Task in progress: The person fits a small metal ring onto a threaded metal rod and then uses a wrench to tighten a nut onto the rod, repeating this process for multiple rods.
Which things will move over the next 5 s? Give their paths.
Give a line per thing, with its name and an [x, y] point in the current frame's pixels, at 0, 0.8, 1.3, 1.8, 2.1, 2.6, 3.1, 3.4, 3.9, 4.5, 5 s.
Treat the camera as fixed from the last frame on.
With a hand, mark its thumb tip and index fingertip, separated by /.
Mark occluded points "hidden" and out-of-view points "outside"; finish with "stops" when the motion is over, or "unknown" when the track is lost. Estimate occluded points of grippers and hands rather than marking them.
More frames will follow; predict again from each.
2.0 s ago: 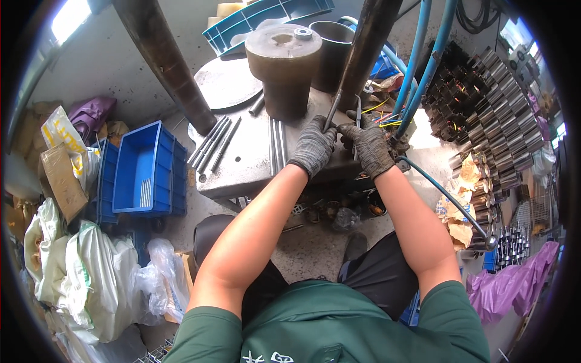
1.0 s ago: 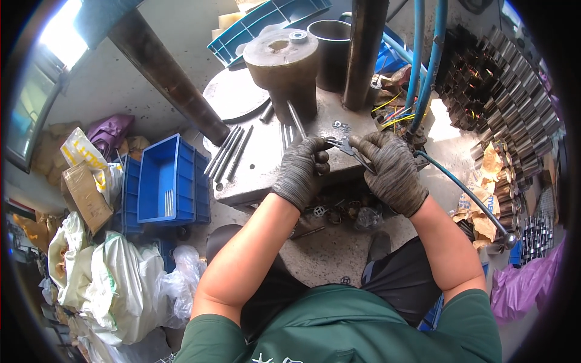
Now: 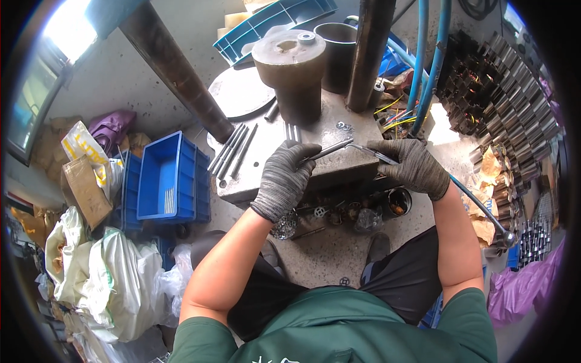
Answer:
metal snap-ring pliers: [374, 153] [348, 173] [355, 149] [383, 136] [357, 148] [345, 159] [353, 171] [364, 156] [360, 155] [347, 161] [342, 165]
steel rod with stepped end: [322, 152] [318, 168] [278, 146] [244, 138] [236, 149] stops
steel rod with stepped end: [287, 132] [287, 132] [287, 132] [287, 132] [287, 132] [261, 153] [238, 149] [251, 153] [294, 161] [262, 158] [268, 157]
left hand: [311, 162]/[318, 149] [313, 162]/[326, 164] [280, 157]/[283, 137] [253, 158]/[253, 147] [292, 157]/[282, 141] [281, 155]/[274, 134] [276, 140]/[281, 126] [295, 152]/[299, 139] [336, 168]/[334, 167] [307, 153]/[307, 153] [309, 156]/[308, 157]
right hand: [380, 169]/[369, 147] [361, 191]/[344, 162] [357, 173]/[347, 160] [373, 150]/[372, 142] [360, 155]/[357, 140] [344, 166]/[347, 150] [355, 169]/[357, 164] [357, 164]/[361, 161] [340, 169]/[341, 156] [361, 175]/[346, 144] [359, 173]/[341, 151]

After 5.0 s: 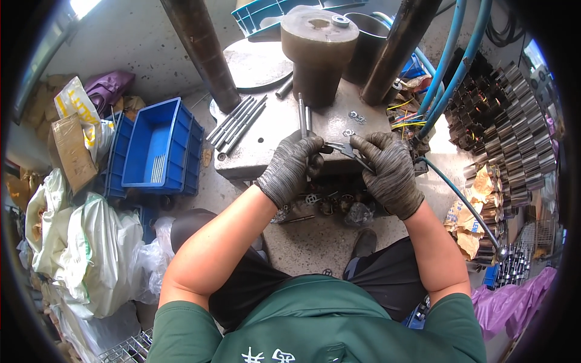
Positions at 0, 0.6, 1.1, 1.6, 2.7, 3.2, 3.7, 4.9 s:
metal snap-ring pliers: [353, 154] [351, 154] [381, 139] [369, 163] [346, 174] [357, 156] [336, 168] [373, 146]
steel rod with stepped end: [303, 129] [302, 129] [325, 135] [336, 152] [323, 135] [299, 113] [292, 114] [345, 144]
left hand: [320, 140]/[318, 141] [320, 140]/[317, 140] [315, 146]/[319, 146] [326, 155]/[332, 144] [306, 143]/[325, 131] [301, 127]/[302, 108] [298, 129]/[301, 111] [342, 157]/[342, 150]
right hand: [369, 166]/[355, 140] [367, 165]/[353, 142] [376, 151]/[376, 133] [374, 180]/[364, 156] [348, 193]/[335, 173] [366, 163]/[359, 140] [339, 169]/[341, 157] [357, 154]/[356, 149]

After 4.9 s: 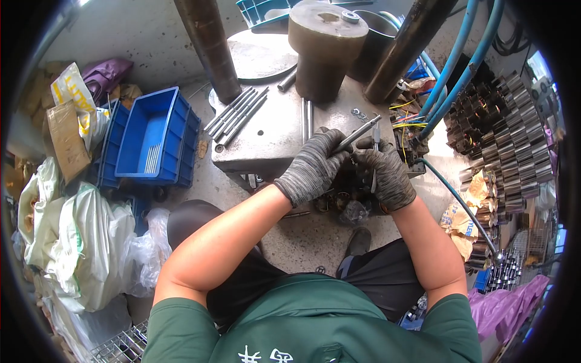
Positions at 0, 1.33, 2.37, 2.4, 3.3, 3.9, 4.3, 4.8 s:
metal snap-ring pliers: [376, 145] [379, 125] [352, 148] [352, 148] [382, 148] [363, 165] [364, 165] [375, 151]
steel rod with stepped end: [349, 141] [326, 125] [301, 120] [301, 120] [333, 137] [340, 152] [338, 150] [329, 144]
small metal snap ring: hidden hidden [325, 138] [325, 138] [360, 127] hidden hidden hidden
left hand: [344, 154]/[343, 147] [340, 144]/[339, 141] [317, 133]/[314, 132] [317, 133]/[314, 132] [318, 144]/[328, 130] [330, 151]/[336, 148] [329, 150]/[338, 148] [323, 140]/[334, 141]
right hand: [359, 152]/[359, 147] [368, 132]/[376, 123] [370, 160]/[354, 134] [370, 161]/[354, 134] [381, 162]/[376, 140] [370, 182]/[360, 158] [369, 180]/[358, 155] [376, 175]/[363, 152]

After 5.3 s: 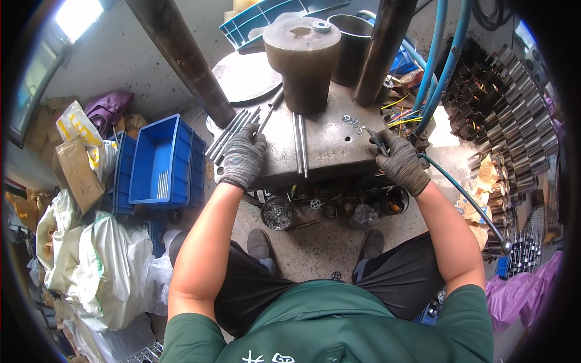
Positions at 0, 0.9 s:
metal snap-ring pliers: [379, 142] [351, 167]
steel rod with stepped end: [261, 128] [252, 141]
steel rod with stepped end: [298, 143] [284, 146]
left hand: [259, 136]/[258, 127] [301, 167]/[297, 152]
right hand: [382, 156]/[378, 143] [352, 170]/[354, 163]

